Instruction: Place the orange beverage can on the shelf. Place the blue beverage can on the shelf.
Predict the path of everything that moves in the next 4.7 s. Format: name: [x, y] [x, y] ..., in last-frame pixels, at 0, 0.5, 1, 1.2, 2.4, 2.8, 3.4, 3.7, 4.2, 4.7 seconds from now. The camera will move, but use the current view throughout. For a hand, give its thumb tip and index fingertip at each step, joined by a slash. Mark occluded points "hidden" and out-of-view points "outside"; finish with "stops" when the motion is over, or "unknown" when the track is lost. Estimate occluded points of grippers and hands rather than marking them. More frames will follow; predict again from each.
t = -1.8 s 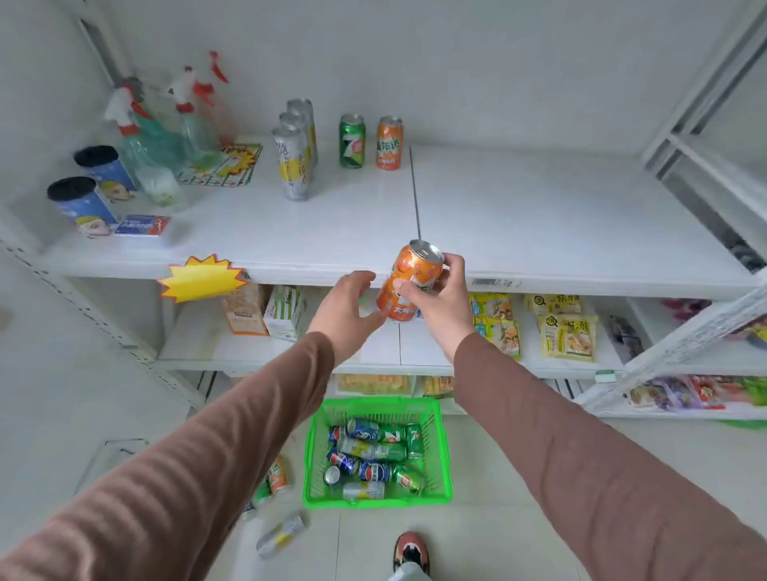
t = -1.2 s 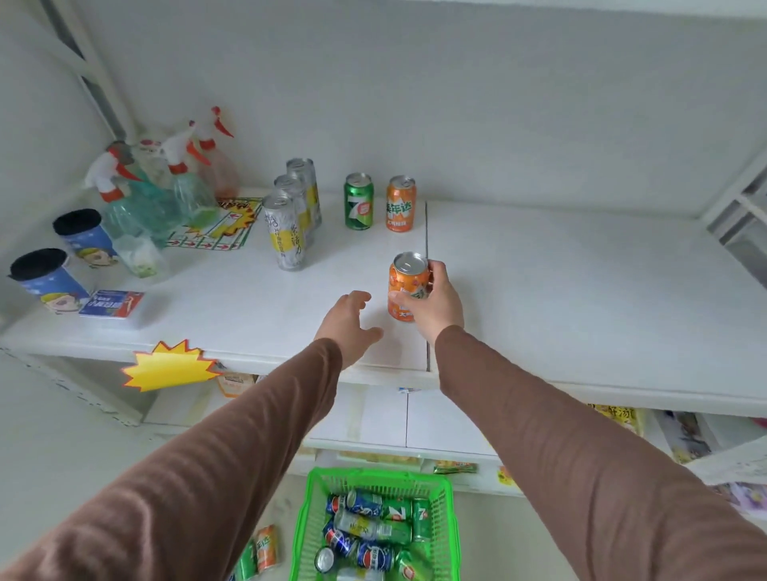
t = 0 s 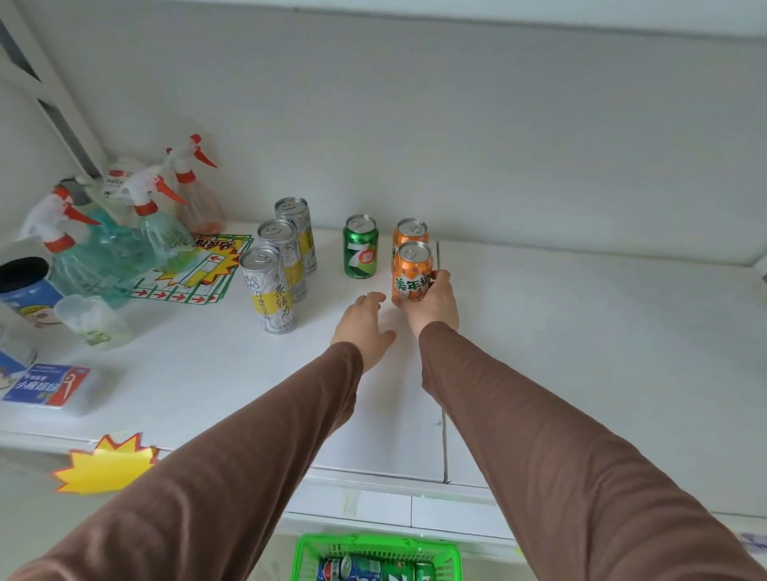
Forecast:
blue Pepsi can: [361, 568] [361, 568] [361, 568] [361, 568] [354, 574] outside outside [238, 480] [326, 359] [346, 350]
left hand: [391, 330]/[381, 293] [363, 417]/[356, 371] outside outside outside outside outside [179, 564]/[177, 482] [272, 422]/[262, 372] [319, 406]/[311, 357]
right hand: [394, 295]/[428, 279] [401, 383]/[425, 353] outside outside outside/[360, 558] outside/[360, 580] outside/[257, 567] [214, 509]/[261, 443] [323, 384]/[342, 329] [318, 367]/[365, 336]

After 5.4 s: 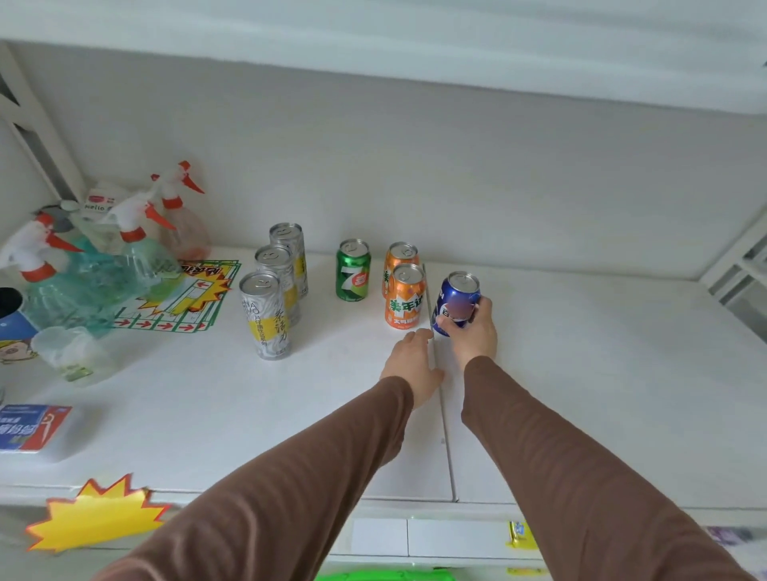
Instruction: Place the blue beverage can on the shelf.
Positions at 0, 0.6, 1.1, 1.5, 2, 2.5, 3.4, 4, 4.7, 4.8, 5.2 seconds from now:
blue Pepsi can: [455, 303] [454, 274] stops
blue Pepsi can: outside outside outside outside outside outside outside outside [499, 391] [494, 378] [483, 366]
left hand: [440, 369]/[429, 330] [449, 352]/[438, 317] [410, 409]/[417, 378] outside outside outside outside outside [469, 446]/[446, 390] [469, 435]/[447, 382] [467, 412]/[446, 367]
right hand: [438, 319]/[468, 301] [440, 289]/[466, 271] [444, 365]/[462, 339] outside/[406, 573] outside outside outside outside [481, 385]/[504, 360] [478, 371]/[498, 347] [465, 393]/[491, 369]

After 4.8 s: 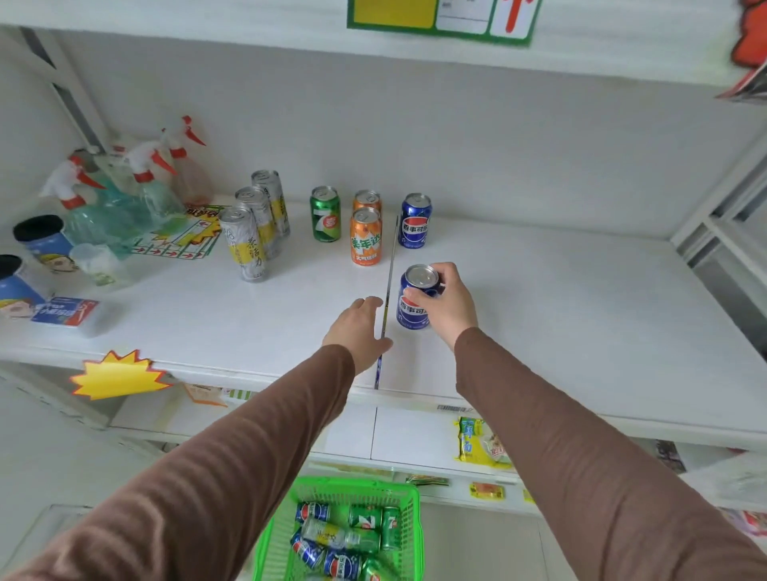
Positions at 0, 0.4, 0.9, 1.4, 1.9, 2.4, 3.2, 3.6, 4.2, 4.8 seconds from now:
blue Pepsi can: [417, 297] [416, 291] [413, 250] [415, 240] stops
tall silver and yellow can: [324, 532] [324, 532] [324, 532] [324, 532] [324, 532] [324, 532] [324, 532] [318, 532] [311, 525] [269, 453]
left hand: [390, 338]/[379, 299] [398, 327]/[387, 292] [396, 296]/[387, 267] [391, 294]/[382, 265] [370, 316]/[363, 286] [322, 468]/[327, 425] [313, 580]/[307, 546] [308, 565]/[303, 540] [299, 570]/[293, 545] [232, 526]/[226, 465]
right hand: [404, 291]/[425, 274] [400, 313]/[427, 296] [400, 271]/[422, 260] [405, 260]/[424, 249] [404, 274]/[434, 259] [363, 445]/[366, 423] [337, 557]/[343, 537] [321, 549]/[327, 523] [305, 545]/[322, 516] [234, 488]/[273, 446]

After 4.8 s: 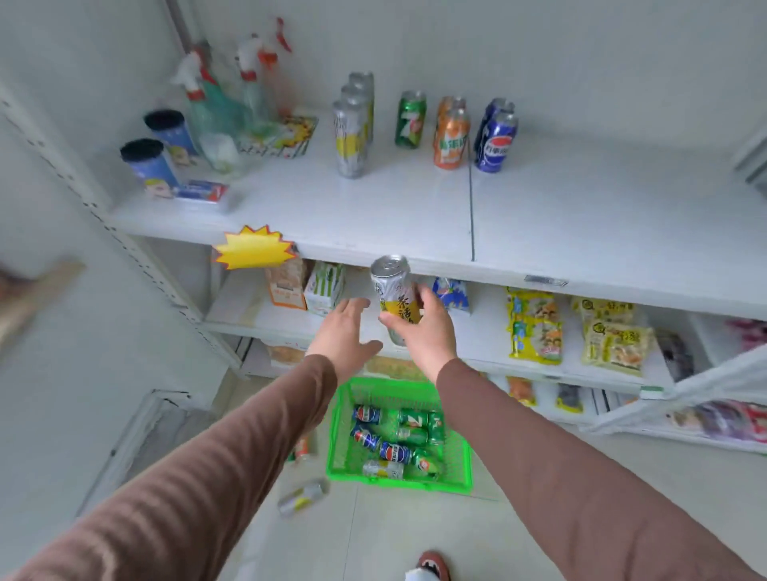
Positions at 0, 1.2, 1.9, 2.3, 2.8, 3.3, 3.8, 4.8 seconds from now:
tall silver and yellow can: [395, 298] [342, 171] [347, 158] [336, 166] stops
blue Pepsi can: [367, 438] [367, 438] [367, 438] [367, 438] [367, 438] [367, 438] [362, 431] [391, 368]
left hand: [377, 343]/[365, 303] [329, 213]/[318, 181] [321, 202]/[312, 171] [331, 219]/[322, 187] [381, 350]/[375, 320] [372, 437]/[363, 415] [363, 445]/[354, 431] [380, 393]/[371, 369]
right hand: [379, 313]/[401, 290] [330, 188]/[350, 170] [329, 174]/[349, 159] [353, 198]/[362, 180] [417, 321]/[410, 314] [398, 418]/[397, 411] [366, 438]/[372, 425] [384, 388]/[396, 371]

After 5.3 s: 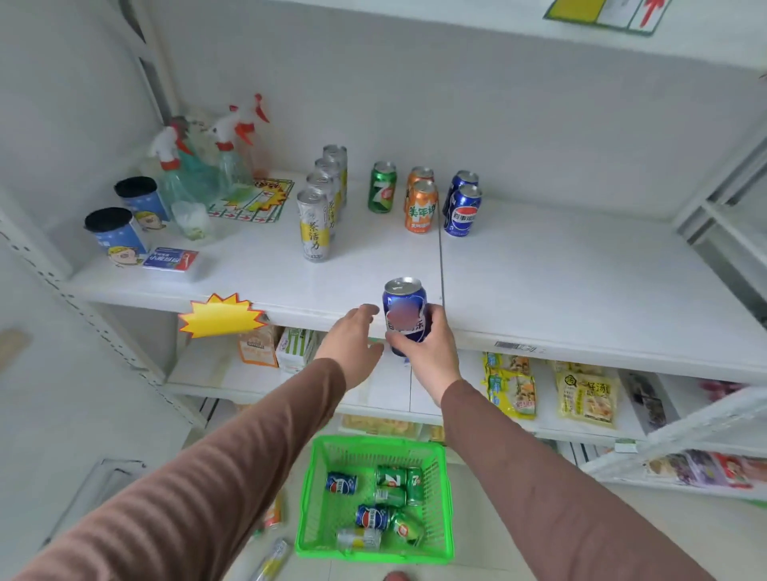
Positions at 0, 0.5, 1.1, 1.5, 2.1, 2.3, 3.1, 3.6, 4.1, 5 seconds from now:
blue Pepsi can: [405, 315] [463, 274] [466, 236] [464, 230] [462, 228] stops
blue Pepsi can: [342, 483] [342, 483] [342, 483] [342, 483] [342, 483] [342, 483] [342, 483] [342, 483] [338, 478] [364, 452]
left hand: [377, 342]/[375, 307] [434, 299]/[430, 274] [450, 266]/[446, 245] [449, 261]/[443, 240] [447, 260]/[442, 239] [443, 270]/[439, 249] [347, 476]/[350, 439] [341, 521]/[334, 494] [342, 503]/[333, 482] [352, 490]/[338, 460]
right hand: [387, 335]/[411, 315] [446, 288]/[468, 271] [454, 250]/[472, 236] [454, 241]/[472, 228] [454, 244]/[477, 230] [459, 255]/[484, 240] [397, 453]/[394, 437] [361, 493]/[362, 480] [344, 487]/[346, 469] [358, 468]/[370, 450]

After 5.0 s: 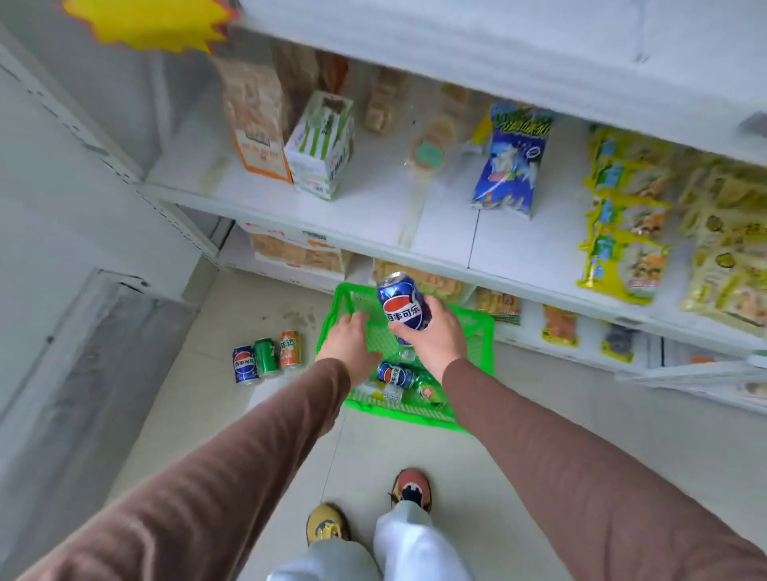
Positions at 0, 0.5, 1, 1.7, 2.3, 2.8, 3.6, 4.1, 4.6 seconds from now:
blue Pepsi can: [403, 307] outside outside outside outside outside hidden hidden hidden
left hand: [378, 351]/[363, 311] [632, 190]/[617, 29] [754, 20]/outside outside outside [551, 120]/[566, 38] [382, 388]/[373, 357] [373, 378]/[366, 354] [372, 378]/[364, 354]
right hand: [390, 325]/[409, 306] [705, 57]/outside outside outside outside [635, 65]/[671, 8] [404, 380]/[411, 363] [387, 379]/[386, 356] [382, 370]/[389, 347]

